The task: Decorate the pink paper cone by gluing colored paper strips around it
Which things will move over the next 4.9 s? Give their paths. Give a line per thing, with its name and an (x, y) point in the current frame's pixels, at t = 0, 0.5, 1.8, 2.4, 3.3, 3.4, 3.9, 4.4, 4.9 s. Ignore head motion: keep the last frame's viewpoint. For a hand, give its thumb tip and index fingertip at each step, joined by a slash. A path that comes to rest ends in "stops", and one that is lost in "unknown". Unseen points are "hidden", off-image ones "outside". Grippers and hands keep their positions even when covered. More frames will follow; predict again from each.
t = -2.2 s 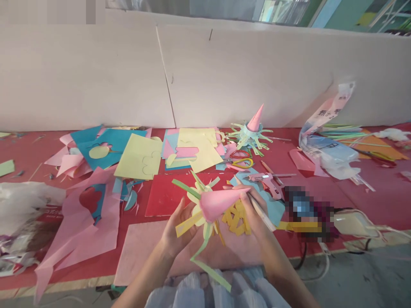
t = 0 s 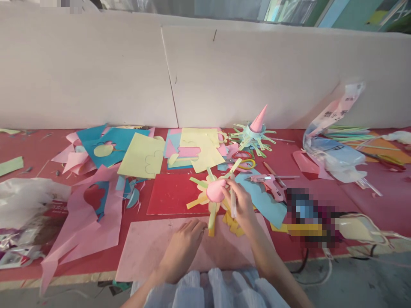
translucent white glue stick: (233, 198) (242, 209) (239, 194) (239, 208) (230, 224) (228, 224) (228, 224) (229, 230) (228, 230)
left hand: (200, 233)/(207, 232) (214, 242)/(224, 229) (212, 217)/(217, 215) (213, 211)/(214, 211) (214, 211)/(216, 206) (214, 211)/(215, 205) (215, 209)/(218, 206) (215, 209)/(218, 201) (216, 209)/(218, 201)
right hand: (229, 189)/(223, 183) (229, 195)/(223, 182) (231, 185)/(229, 178) (231, 200)/(232, 197) (227, 219)/(221, 216) (227, 219)/(219, 217) (225, 219)/(220, 215) (226, 225)/(219, 220) (228, 226)/(218, 221)

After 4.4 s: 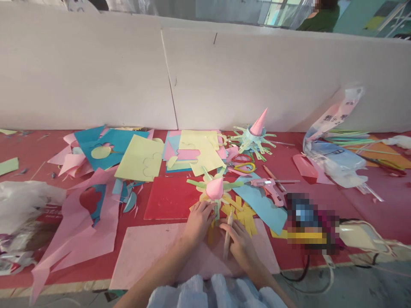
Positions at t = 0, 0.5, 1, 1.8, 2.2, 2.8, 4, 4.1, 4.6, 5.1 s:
pink paper cone with yellow base and strips: (215, 188) (215, 188) (216, 189) (212, 180) (210, 179) (211, 180) (211, 180) (210, 180) (211, 177) (212, 175)
translucent white glue stick: (228, 236) (227, 236) (228, 233) (234, 235) (234, 234) (233, 234) (223, 185) (218, 185) (222, 186) (226, 187)
left hand: (214, 214)/(217, 206) (215, 214)/(217, 205) (218, 184)/(221, 176) (216, 175)/(218, 170) (204, 188)/(208, 186) (215, 208)/(217, 198) (204, 199)/(207, 199) (204, 200)/(208, 200) (200, 196)/(202, 193) (195, 186)/(192, 187)
right hand: (225, 231)/(218, 226) (228, 231)/(217, 227) (231, 230)/(219, 228) (233, 228)/(227, 221) (230, 224)/(227, 219) (225, 223)/(221, 217) (216, 179)/(220, 171) (213, 179)/(216, 172) (216, 179)/(219, 172) (218, 180)/(220, 171)

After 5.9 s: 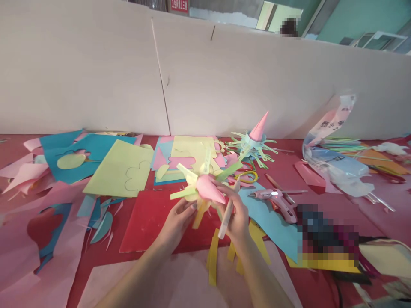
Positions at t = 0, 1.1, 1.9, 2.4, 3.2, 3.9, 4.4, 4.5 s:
pink paper cone with yellow base and strips: (207, 188) (195, 186) (193, 187) (198, 189) (200, 194) (199, 191) (201, 185) (200, 184)
translucent white glue stick: (228, 212) (247, 197) (248, 202) (241, 186) (209, 152) stops
pink hot glue gun: (279, 201) (279, 201) (279, 201) (279, 201) (279, 201) (273, 197) (289, 185) (287, 184)
left hand: (196, 204)/(197, 201) (192, 199)/(192, 195) (187, 197)/(187, 193) (189, 200)/(189, 195) (190, 200)/(193, 191) (189, 201)/(188, 195) (189, 190)/(188, 184) (189, 190)/(188, 184)
right hand: (216, 200)/(215, 187) (238, 186)/(240, 184) (238, 188)/(238, 185) (239, 181)/(243, 167) (252, 168)/(245, 161) (270, 202)/(278, 203) (282, 193)/(291, 193) (282, 193)/(292, 190)

